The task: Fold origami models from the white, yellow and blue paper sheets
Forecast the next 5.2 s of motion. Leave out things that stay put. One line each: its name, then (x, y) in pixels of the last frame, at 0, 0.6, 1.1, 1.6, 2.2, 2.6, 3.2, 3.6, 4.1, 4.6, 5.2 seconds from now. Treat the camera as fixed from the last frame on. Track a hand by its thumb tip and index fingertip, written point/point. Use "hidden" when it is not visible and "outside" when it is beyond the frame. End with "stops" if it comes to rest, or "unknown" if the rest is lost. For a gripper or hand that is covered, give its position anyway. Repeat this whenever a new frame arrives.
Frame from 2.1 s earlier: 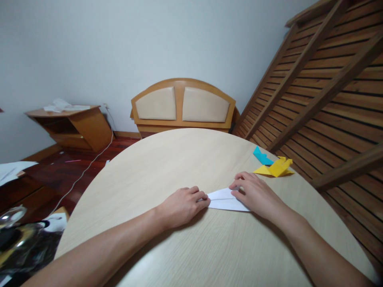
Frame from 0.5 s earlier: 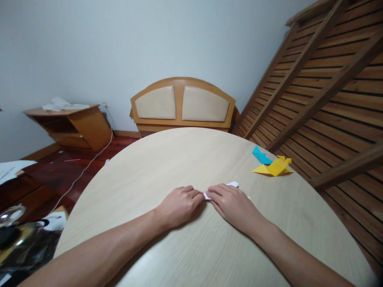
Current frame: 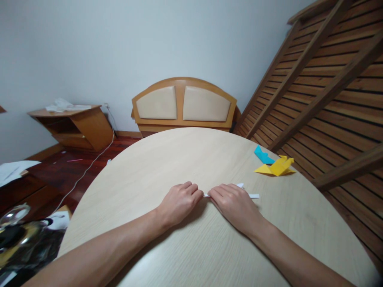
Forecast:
white paper airplane: (208, 195) (214, 190) (219, 186) (231, 179) (233, 178) (235, 177) (235, 177) (234, 178) (234, 179) (229, 183) (221, 187)
left hand: (200, 196)/(197, 200) (193, 190)/(192, 192) (195, 192)/(194, 185) (201, 186)/(195, 199) (198, 192)/(195, 205) (198, 194)/(196, 203) (199, 198)/(194, 205) (197, 202)/(192, 206) (204, 199)/(193, 205) (210, 198)/(199, 204) (208, 200)/(200, 208)
right hand: (213, 193)/(214, 201) (222, 187)/(223, 194) (225, 186)/(222, 187) (229, 188)/(221, 187) (230, 187)/(224, 186) (233, 187)/(226, 186) (234, 188)/(227, 187) (234, 189)/(226, 189) (233, 191)/(225, 191) (222, 198)/(215, 197) (209, 206)/(205, 204)

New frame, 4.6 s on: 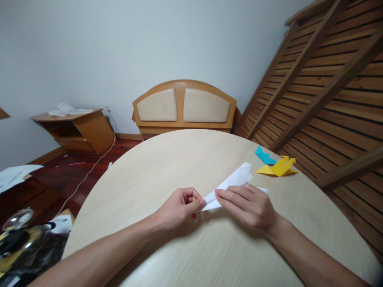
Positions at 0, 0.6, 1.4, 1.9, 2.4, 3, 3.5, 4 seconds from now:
white paper airplane: (231, 184) (223, 189) (215, 190) (213, 191) (217, 189) (210, 208) (212, 213) (209, 210)
left hand: (212, 200)/(202, 206) (211, 202)/(202, 210) (198, 197)/(199, 195) (196, 194)/(197, 194) (193, 194)/(195, 195) (209, 211)/(206, 211) (203, 212)/(205, 210) (195, 207)/(201, 208)
right hand: (224, 200)/(218, 199) (211, 207)/(207, 206) (225, 187)/(222, 190) (225, 191)/(222, 194) (252, 175)/(242, 169) (214, 208)/(208, 204) (217, 208)/(209, 208) (216, 206)/(209, 207)

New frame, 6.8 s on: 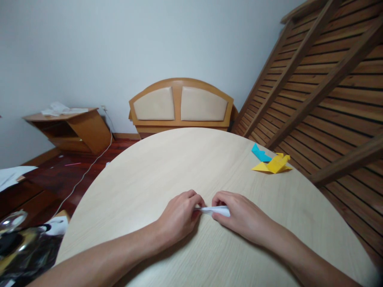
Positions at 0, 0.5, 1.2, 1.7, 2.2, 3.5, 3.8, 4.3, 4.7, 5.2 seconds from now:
white paper airplane: (214, 210) (214, 206) (209, 203) (210, 200) (207, 208) (208, 206) (208, 206) (208, 209) (212, 208) (209, 209)
left hand: (196, 211)/(204, 210) (202, 205)/(202, 209) (198, 201)/(200, 205) (197, 197)/(198, 204) (202, 202)/(203, 209) (204, 209)/(201, 208) (204, 207)/(199, 210) (206, 213)/(202, 210) (196, 206)/(200, 208) (193, 206)/(198, 209)
right hand: (217, 214)/(214, 211) (208, 206)/(208, 208) (214, 198)/(213, 203) (223, 185)/(223, 192) (207, 203)/(206, 205) (213, 202)/(213, 205) (213, 203)/(213, 207) (211, 205)/(210, 210) (216, 204)/(216, 211) (214, 206)/(203, 209)

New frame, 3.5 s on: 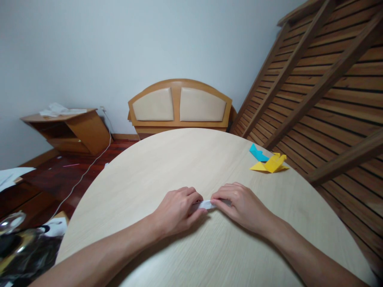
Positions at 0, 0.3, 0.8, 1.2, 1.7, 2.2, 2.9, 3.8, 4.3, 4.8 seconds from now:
white paper airplane: (207, 205) (207, 205) (207, 208) (211, 207) (208, 208) (211, 209) (199, 206) (194, 205) stops
left hand: (203, 208)/(200, 207) (202, 207)/(198, 209) (205, 212)/(201, 210) (194, 205)/(199, 207) (192, 205)/(197, 208) (189, 204)/(187, 209) (189, 207)/(189, 208) (177, 203)/(182, 203) (183, 201)/(180, 203) (184, 204)/(179, 207)
right hand: (212, 201)/(211, 205) (212, 202)/(211, 206) (210, 204)/(209, 209) (214, 203)/(214, 211) (212, 205)/(202, 209) (205, 207)/(202, 210) (203, 209)/(197, 209) (206, 212)/(197, 209) stops

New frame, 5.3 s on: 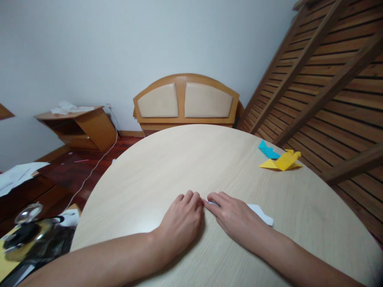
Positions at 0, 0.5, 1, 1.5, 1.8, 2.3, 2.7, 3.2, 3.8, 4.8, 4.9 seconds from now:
white paper airplane: (212, 203) (231, 193) (229, 192) (222, 192) (221, 189) (214, 193) (212, 192) (246, 191) (216, 192) (216, 189) (216, 188)
left hand: (199, 213)/(198, 210) (197, 208)/(199, 199) (199, 208)/(207, 194) (200, 207)/(204, 194) (200, 202)/(204, 197) (199, 194)/(203, 192) (199, 196)/(205, 196) (208, 196)/(204, 198) (198, 191)/(199, 194) (199, 189)/(198, 191) (197, 188)/(197, 190)
right hand: (216, 210)/(205, 206) (203, 210)/(200, 194) (205, 212)/(205, 190) (220, 209)/(230, 191) (222, 193)/(226, 180) (218, 195)/(213, 192) (216, 195)/(211, 187) (209, 195)/(209, 196) (223, 185)/(224, 190) (224, 185)/(224, 188) (226, 183)/(225, 187)

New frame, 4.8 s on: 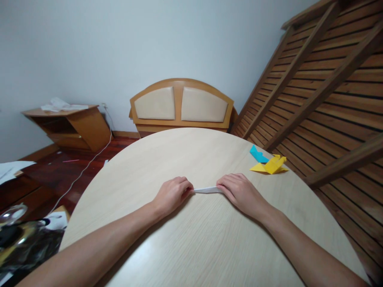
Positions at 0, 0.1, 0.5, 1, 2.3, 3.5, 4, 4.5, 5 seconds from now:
white paper airplane: (209, 190) (209, 189) (209, 189) (225, 174) (254, 170) (245, 165) (193, 178) (195, 189) (201, 186)
left hand: (193, 190)/(192, 192) (192, 190)/(191, 191) (191, 189)/(187, 192) (187, 186)/(188, 178) (193, 196)/(197, 180) (193, 194)/(197, 182) (193, 182)/(188, 167) (200, 200)/(192, 168) (194, 193)/(190, 167)
right hand: (217, 186)/(217, 189) (219, 185)/(218, 188) (221, 184)/(220, 188) (235, 174)/(233, 178) (208, 197)/(208, 178) (250, 171)/(247, 166) (200, 202)/(194, 200) (208, 193)/(199, 184) (218, 183)/(213, 179)

